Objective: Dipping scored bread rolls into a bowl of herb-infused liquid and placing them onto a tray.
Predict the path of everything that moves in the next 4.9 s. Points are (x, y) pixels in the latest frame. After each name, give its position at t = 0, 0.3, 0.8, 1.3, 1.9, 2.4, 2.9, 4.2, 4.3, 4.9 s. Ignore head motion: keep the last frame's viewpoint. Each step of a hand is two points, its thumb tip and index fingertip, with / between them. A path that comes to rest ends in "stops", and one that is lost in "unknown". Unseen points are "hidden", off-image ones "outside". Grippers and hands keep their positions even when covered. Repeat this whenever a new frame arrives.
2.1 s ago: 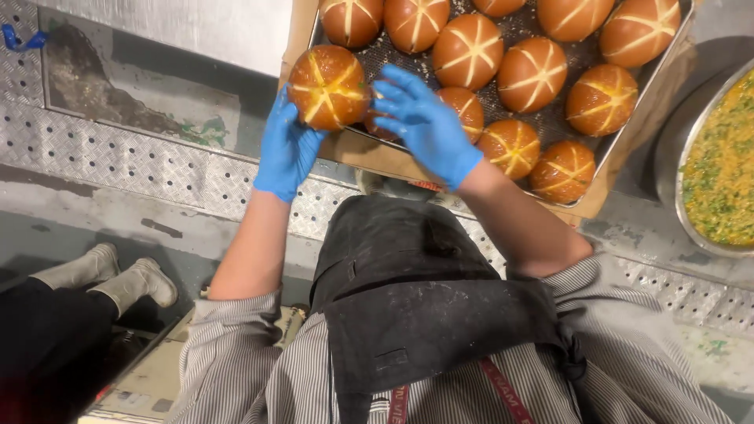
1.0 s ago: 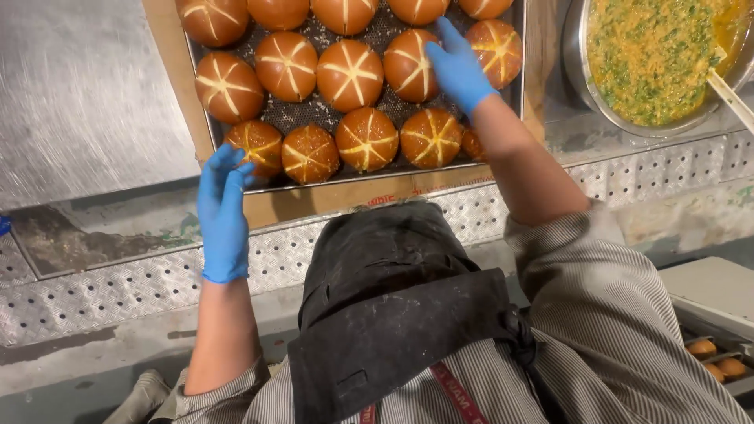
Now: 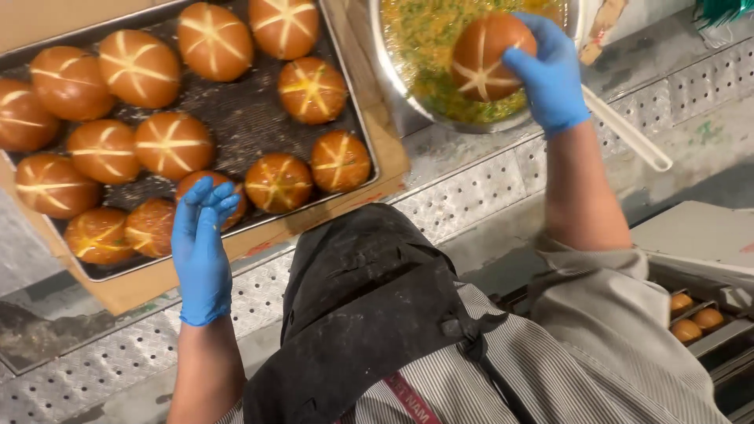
star-scored bread roll: (490, 57) (475, 86) (458, 91) (465, 91) (464, 88) (514, 51) (545, 40) (237, 123) stops
star-scored bread roll: (174, 145) (174, 145) (174, 145) (174, 145) (174, 145) (174, 145) (174, 145) (174, 145) (174, 145) (202, 160)
left hand: (210, 206)/(209, 181) (258, 185)/(257, 161) (271, 180)/(269, 154) (272, 179)/(271, 153) (275, 177)/(273, 151) (272, 179)/(272, 152) (260, 181)/(258, 154) (129, 188)/(149, 176) (138, 182)/(153, 171) (148, 179)/(153, 174)
right hand: (502, 57)/(504, 22) (470, 119)/(478, 77) (453, 119)/(456, 55) (454, 117)/(465, 51) (453, 128)/(448, 59) (536, 45)/(521, 17) (587, 40)/(551, 10) (210, 115)/(221, 112) (188, 123)/(205, 119) (183, 150)/(195, 137)

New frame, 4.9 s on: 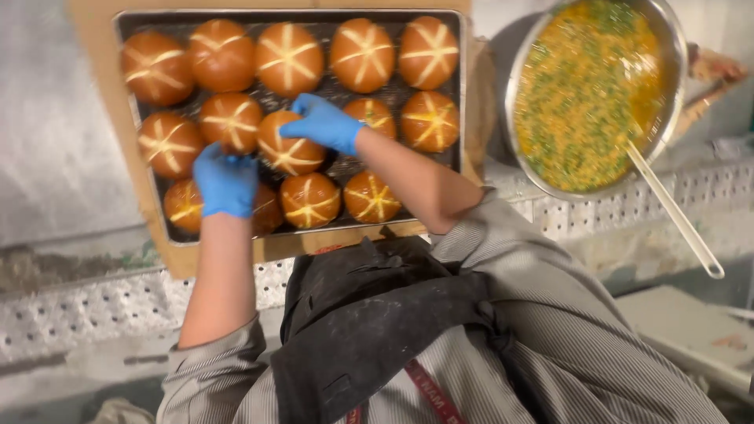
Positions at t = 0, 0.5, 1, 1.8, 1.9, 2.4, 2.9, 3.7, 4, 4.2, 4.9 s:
star-scored bread roll: (291, 143) (525, 126) (603, 129) (564, 123) (559, 122) (560, 126) (570, 127) (655, 127) (603, 123) (566, 119) (623, 117)
star-scored bread roll: (231, 121) (215, 124) (192, 119) (207, 105) stops
left hand: (216, 145)/(222, 142) (191, 138)/(197, 122) (153, 122)/(163, 104) (210, 156)/(222, 141) (215, 154)/(229, 139) (238, 141)/(248, 127) (263, 138)/(270, 123) (364, 140)/(372, 127) (369, 138)/(374, 125) (370, 142)/(374, 127) (397, 159)/(397, 141)
right hand: (279, 129)/(288, 120) (567, 115)/(499, 84) (570, 148)/(595, 104) (534, 154)/(538, 94) (530, 148)/(540, 97) (525, 146)/(546, 93) (538, 139)/(565, 96) (682, 126)/(650, 92) (583, 128)/(596, 83) (530, 136)/(543, 89) (655, 117)/(615, 89)

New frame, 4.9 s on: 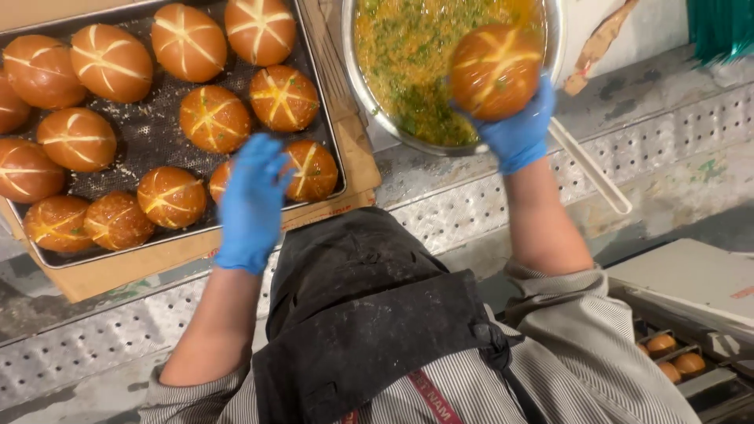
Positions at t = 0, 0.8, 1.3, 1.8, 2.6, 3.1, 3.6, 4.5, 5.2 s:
star-scored bread roll: (495, 72) (76, 153) (129, 144) (143, 132) stops
star-scored bread roll: (77, 140) (77, 140) (77, 140) (113, 134) (340, 127) (493, 80) (449, 87) (414, 78) (435, 75)
left hand: (257, 158)/(267, 138) (101, 152)/(129, 129) (145, 140)/(165, 131) (122, 150)/(133, 145) (306, 128)/(316, 102) (271, 132)/(274, 112) (208, 147)/(230, 131) (205, 157)/(229, 139) (203, 159)/(229, 140)
right hand: (542, 64)/(499, 38) (296, 107)/(282, 105) (366, 122)/(346, 119) (368, 115)/(346, 116) (382, 134)/(367, 109) (504, 87)/(500, 33) (450, 121)/(430, 70) (424, 114)/(404, 49) (438, 92)/(437, 38)

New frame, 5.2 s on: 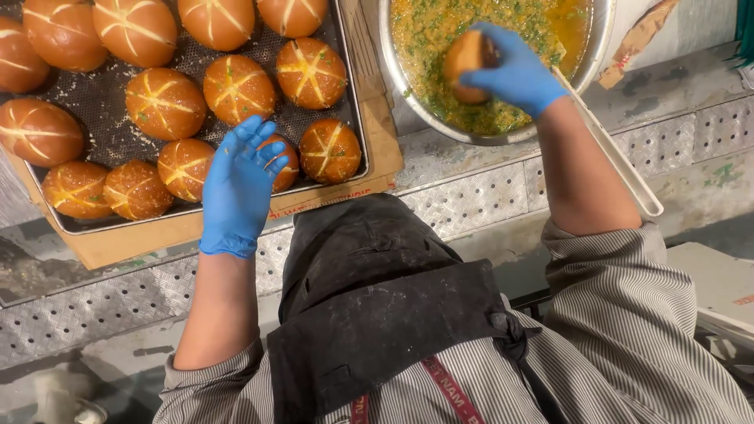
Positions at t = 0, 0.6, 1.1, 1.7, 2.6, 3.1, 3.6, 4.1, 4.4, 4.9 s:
star-scored bread roll: (472, 67) (560, 66) (463, 36) (513, 13) (229, 21) (110, 146) (126, 142) (144, 129) stops
star-scored bread roll: (40, 131) (40, 131) (40, 131) (40, 131) (40, 131) (40, 131) (40, 131) (75, 157) (42, 160) (407, 97)
left hand: (230, 137)/(254, 120) (252, 127)/(276, 113) (261, 128)/(286, 114) (227, 152)/(254, 134) (86, 206)/(113, 179) outside/(8, 245) outside/(22, 245) (13, 273)/(35, 245) (25, 242)/(42, 213) (196, 179)/(198, 136)
right hand: (467, 85)/(470, 29) (593, 65)/(560, 37) (451, 60)/outside (531, 12)/outside outside (114, 139)/(137, 130) (120, 117)/(149, 109) (93, 150)/(110, 132) (74, 132)/(85, 127) (466, 71)/(428, 54)

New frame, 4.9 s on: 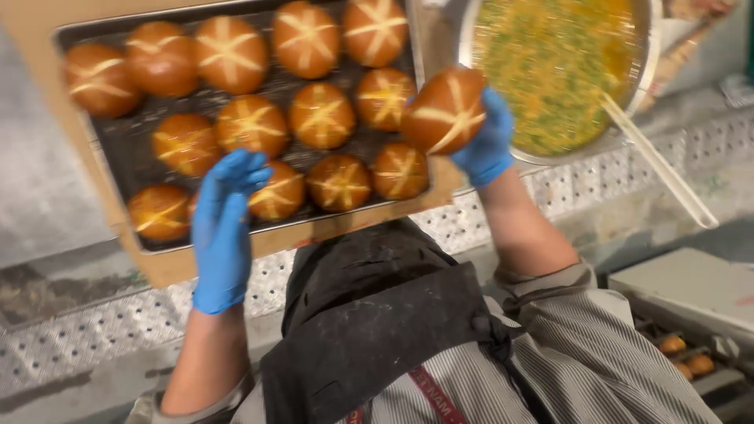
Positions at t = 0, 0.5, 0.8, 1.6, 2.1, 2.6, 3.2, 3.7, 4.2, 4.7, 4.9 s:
star-scored bread roll: (445, 111) (519, 93) (501, 92) (499, 88) (588, 62) (603, 55) (382, 118) (135, 188) (121, 164) (132, 161) (132, 161)
star-scored bread roll: (101, 79) (101, 79) (101, 79) (101, 79) (101, 79) (101, 79) (101, 79) (101, 79) (101, 79) (101, 79) (73, 84)
left hand: (247, 192)/(245, 152) (324, 189)/(318, 159) (339, 185)/(335, 156) (335, 185)/(333, 161) (350, 178)/(350, 154) (373, 177)/(373, 153) (370, 172)/(355, 139) (121, 218)/(137, 188) (96, 172)/(117, 152) (35, 135)/(61, 137) (35, 101)/(77, 104)
right hand: (490, 87)/(451, 72) (507, 106)/(522, 77) (486, 123)/(470, 73) (488, 117)/(476, 66) (620, 56)/(587, 33) (643, 51)/(606, 29) (427, 116)/(389, 107) (288, 170)/(266, 153) (391, 156)/(365, 144) (414, 158)/(388, 151) (429, 161)/(402, 152)

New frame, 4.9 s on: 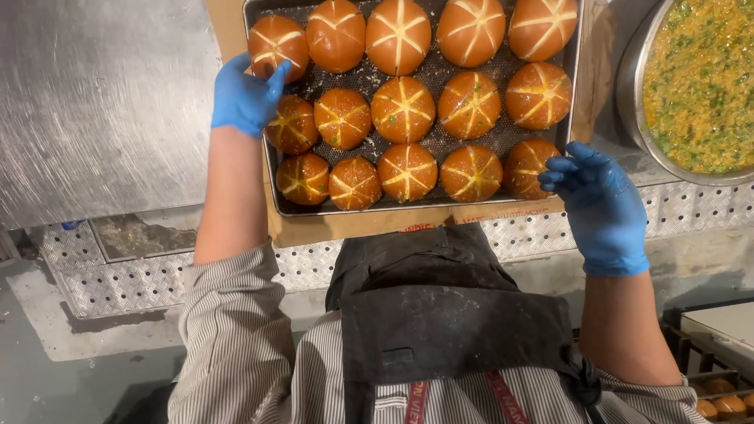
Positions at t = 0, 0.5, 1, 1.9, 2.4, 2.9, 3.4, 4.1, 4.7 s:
star-scored bread roll: (277, 48) (275, 29) (272, 24) outside (690, 105) (748, 107) (708, 103) (699, 111) outside
left hand: (245, 58)/(270, 66) (271, 36)/(278, 39) (271, 46)/(279, 17) (601, 150)/(591, 126) (557, 151)/(553, 131) (558, 147)/(555, 127) (558, 148)/(557, 130) (559, 148)/(558, 131) (569, 145)/(568, 129)
right hand: (614, 165)/(576, 153) (662, 221)/(622, 188) (697, 208)/(659, 183) outside (685, 136)/(681, 87) outside (684, 132)/(711, 67) (679, 131)/(686, 80) outside

